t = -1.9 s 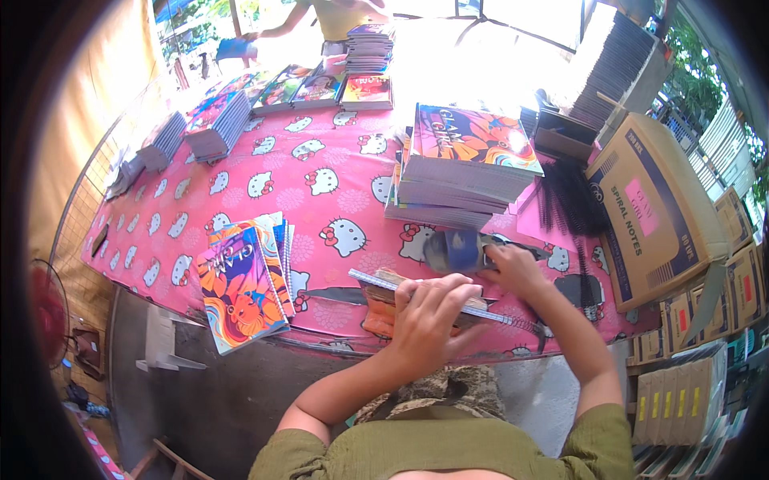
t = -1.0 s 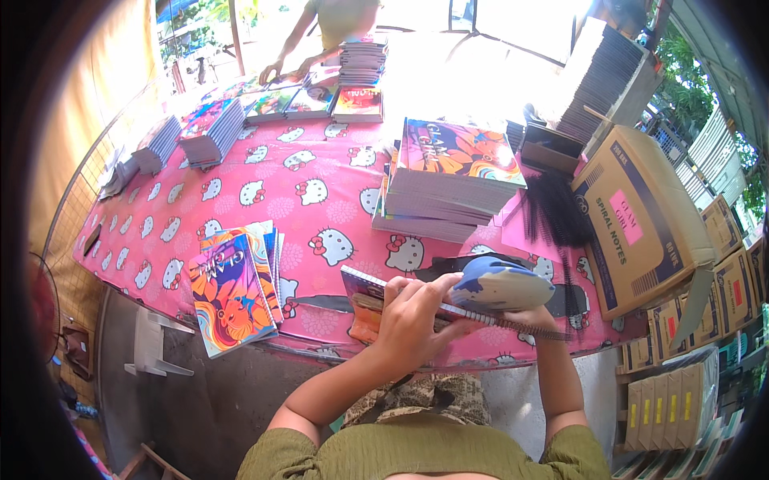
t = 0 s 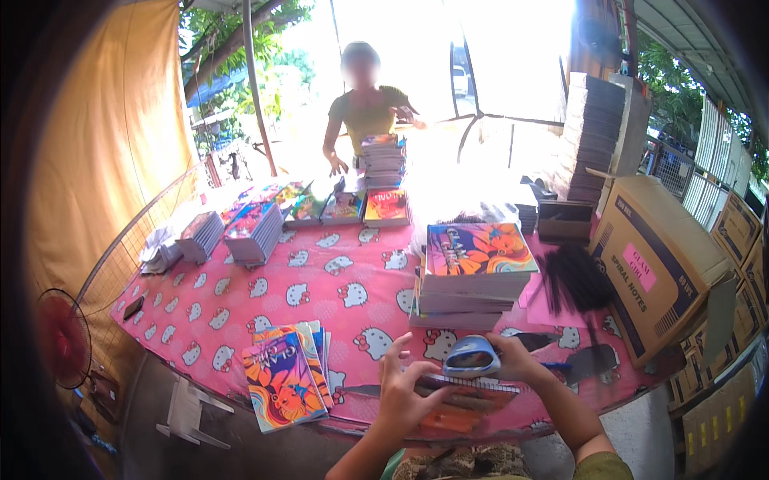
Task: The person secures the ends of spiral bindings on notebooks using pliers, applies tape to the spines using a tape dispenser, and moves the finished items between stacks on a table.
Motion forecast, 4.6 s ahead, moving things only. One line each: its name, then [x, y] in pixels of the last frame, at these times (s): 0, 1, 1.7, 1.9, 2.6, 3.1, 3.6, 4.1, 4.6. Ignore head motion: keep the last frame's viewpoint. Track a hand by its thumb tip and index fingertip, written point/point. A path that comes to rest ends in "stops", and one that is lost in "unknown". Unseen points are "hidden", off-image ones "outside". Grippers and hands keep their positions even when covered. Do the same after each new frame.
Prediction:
blue camouflage slipper: [472, 358] [451, 336] [469, 346] stops
blue-handled pliers: [553, 368] [553, 368] [553, 368] [542, 373] [500, 424] [480, 438] [530, 380] [543, 381] [543, 381]
orange wooden notebook holder: [454, 414] [454, 414] [454, 414] [454, 414] [454, 414] [454, 414] [454, 414] [420, 386] [428, 384]
Glam Girl notebook: [463, 390] [455, 383] [459, 385] [393, 373] [427, 375] [433, 371] [285, 378] [294, 375] [293, 364]
left hand: [450, 388]/[435, 367] [400, 376]/[392, 355] [408, 377]/[401, 368] [371, 419]/[346, 413] [451, 416]/[458, 407] [449, 413]/[456, 405] [243, 401]/[240, 408] [263, 383]/[260, 375] [279, 354]/[289, 358]
right hand: [481, 367]/[479, 347] [455, 367]/[447, 337] [498, 381]/[511, 351] [536, 400]/[552, 372] [503, 430]/[507, 401] [489, 441]/[480, 424] [515, 391]/[531, 365] [435, 381]/[439, 343] [309, 361]/[317, 369]

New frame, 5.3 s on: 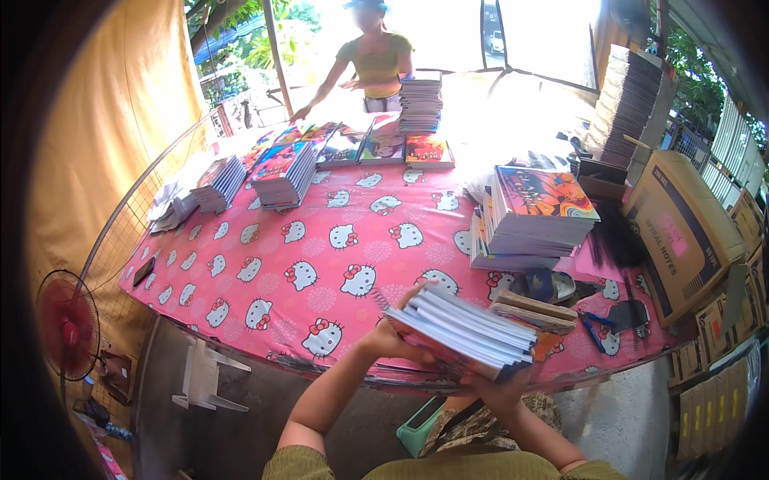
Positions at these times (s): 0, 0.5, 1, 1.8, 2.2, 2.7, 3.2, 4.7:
orange wooden notebook holder: [537, 319] [537, 319] [537, 319] [537, 319] [507, 329] [475, 340] stops
small stack of spiral notebooks: [460, 332] [461, 330] [449, 340] [350, 312] [357, 310] stops
Glam Girl notebook: [445, 346] [453, 347] [445, 359] [348, 308] [353, 304] stops
Glam Girl notebook: [544, 192] [544, 192] [544, 192] [544, 192] [544, 192] [549, 206] [549, 294] [505, 314]
left hand: [432, 354]/[437, 321] [433, 353]/[416, 285] [423, 371]/[405, 311] [334, 304]/[332, 297] [418, 297]/[373, 243] [480, 257]/[485, 256] [527, 280]/[522, 269] [477, 320]/[429, 285]
right hand: [459, 381]/[508, 338] [458, 389]/[494, 336] [445, 382]/[462, 349] [411, 347]/[416, 298] [527, 338]/[521, 306] [541, 250]/[532, 238] [576, 308]/[579, 282] [603, 295]/[616, 281]

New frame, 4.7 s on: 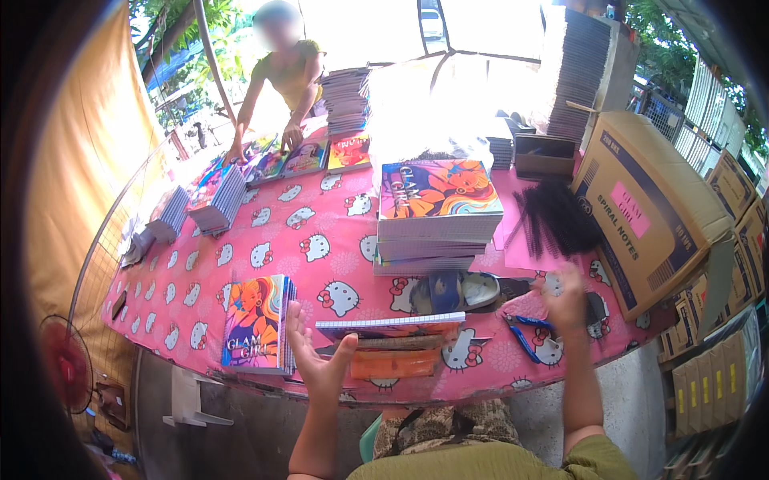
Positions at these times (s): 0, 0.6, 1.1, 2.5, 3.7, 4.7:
blue camouflage slipper: [454, 292] [454, 292] [454, 292] [454, 292] [447, 300] [399, 271]
Glam Girl notebook: [390, 328] [383, 324] [397, 343] [397, 339] [406, 342] [407, 331]
black spiral coil: hidden hidden [522, 341] [493, 345] [448, 336] [425, 315]
left hand: [356, 335]/[303, 302] [445, 316]/[443, 306] [445, 358]/[448, 349] [456, 351]/[446, 339] [412, 343]/[393, 329] [361, 329]/[344, 304]
right hand: [544, 291]/[560, 274] [563, 278]/[562, 265] [483, 345]/[472, 332] [489, 308]/[485, 286] [460, 307]/[461, 284] [409, 309]/[396, 280]

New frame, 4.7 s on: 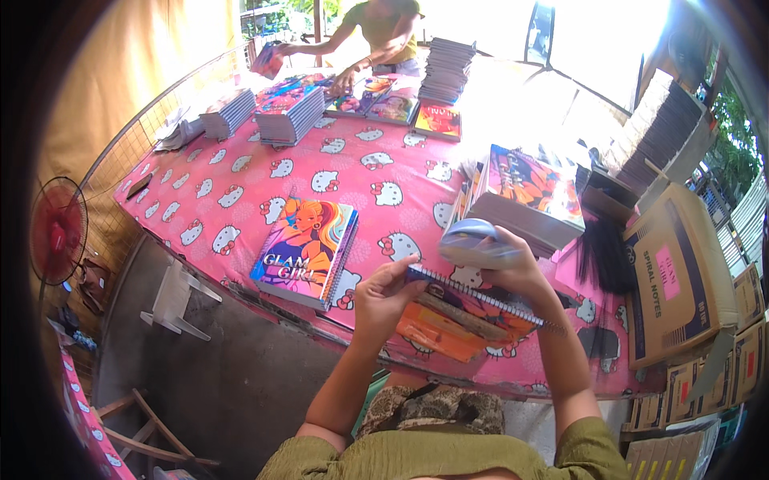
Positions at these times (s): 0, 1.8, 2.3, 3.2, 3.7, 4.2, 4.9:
blue camouflage slipper: [479, 245] [495, 284] stops
blue-handled pliers: hidden [544, 323] [550, 338] stops
Glam Girl notebook: [471, 304] [354, 213] [309, 246] stops
Glam Girl notebook: [535, 186] [535, 186] [535, 186] [506, 262] [473, 306] [492, 304] [477, 304]
black spiral coil: [476, 295] hidden [343, 255] stops
black spiral coil: hidden hidden hidden hidden hidden [599, 333] [554, 334]
left hand: [422, 288]/[414, 258] [288, 210]/[278, 201] [344, 213]/[346, 198] [450, 257]/[457, 241] [439, 304]/[407, 251] [499, 320]/[500, 273] [519, 326]/[519, 313]
right hand: [473, 283]/[470, 252] [533, 344]/[545, 321] [560, 316]/[570, 304] [527, 312]/[546, 289] [476, 357]/[498, 326] [588, 312]/[596, 308] [538, 332]/[545, 319]

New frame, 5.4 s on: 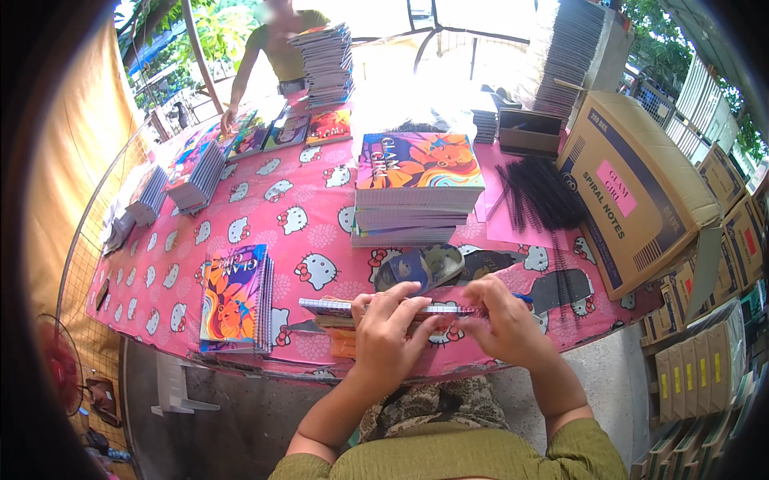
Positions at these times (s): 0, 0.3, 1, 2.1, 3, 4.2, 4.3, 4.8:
blue camouflage slipper: [419, 269] [419, 269] [471, 268] [397, 267] [395, 226] [378, 280] [378, 280] [452, 246]
Glam Girl notebook: [384, 310] [377, 315] [380, 312] [393, 308] [389, 303] [404, 305] [409, 305] [402, 305]
black spiral coil: [463, 311] [453, 317] [454, 314] [445, 297] [428, 289] [434, 294] stops
left hand: [434, 319]/[428, 301] [429, 327]/[425, 312] [441, 325]/[419, 306] [367, 309]/[329, 289] [334, 305]/[316, 282] [358, 319]/[349, 299] [362, 317]/[355, 300] [357, 315]/[331, 296]
right hand: [462, 317]/[463, 298] [459, 315]/[456, 299] [473, 293]/[463, 264] [409, 279]/[397, 251] [396, 264]/[387, 238] [489, 240]/[491, 220] [456, 262]/[455, 245] [407, 272]/[402, 249]

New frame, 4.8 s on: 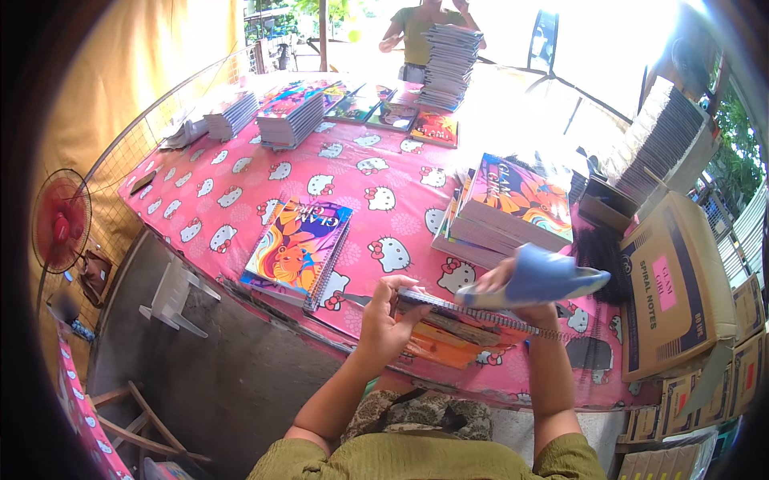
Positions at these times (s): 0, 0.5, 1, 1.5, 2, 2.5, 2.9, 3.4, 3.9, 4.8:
blue camouflage slipper: [535, 280] [460, 271] [474, 295] stops
blue-handled pliers: [536, 349] [534, 347] [532, 346] [486, 380] [515, 365] [539, 358] stops
Glam Girl notebook: [465, 316] [468, 313] [437, 301] [431, 297] [402, 260] [299, 245] [297, 245] [294, 251] [297, 241] [297, 241]
Glam Girl notebook: [521, 196] [521, 196] [521, 196] [521, 196] [521, 196] [521, 196] [521, 196] [521, 196] [527, 199] [448, 317]
black spiral coil: [493, 318] [477, 312] [449, 300] [475, 322] [386, 240] [328, 257] [333, 265] [331, 270] [330, 251] [330, 251]
left hand: [427, 308]/[412, 282] [405, 300]/[402, 283] [402, 355]/[383, 347] [449, 358]/[452, 352] [336, 278]/[315, 290] [237, 255]/[240, 258] [224, 267]/[241, 257] [220, 276]/[238, 266] [339, 252]/[356, 238] [422, 336]/[379, 280]
right hand: [484, 288]/[487, 266] [464, 291]/[463, 269] [521, 362]/[545, 336] [483, 392]/[496, 363] [514, 373]/[512, 355] [486, 295]/[495, 258] [343, 223]/[325, 195] [351, 231]/[321, 197] [496, 233]/[493, 219] [472, 366]/[502, 324]

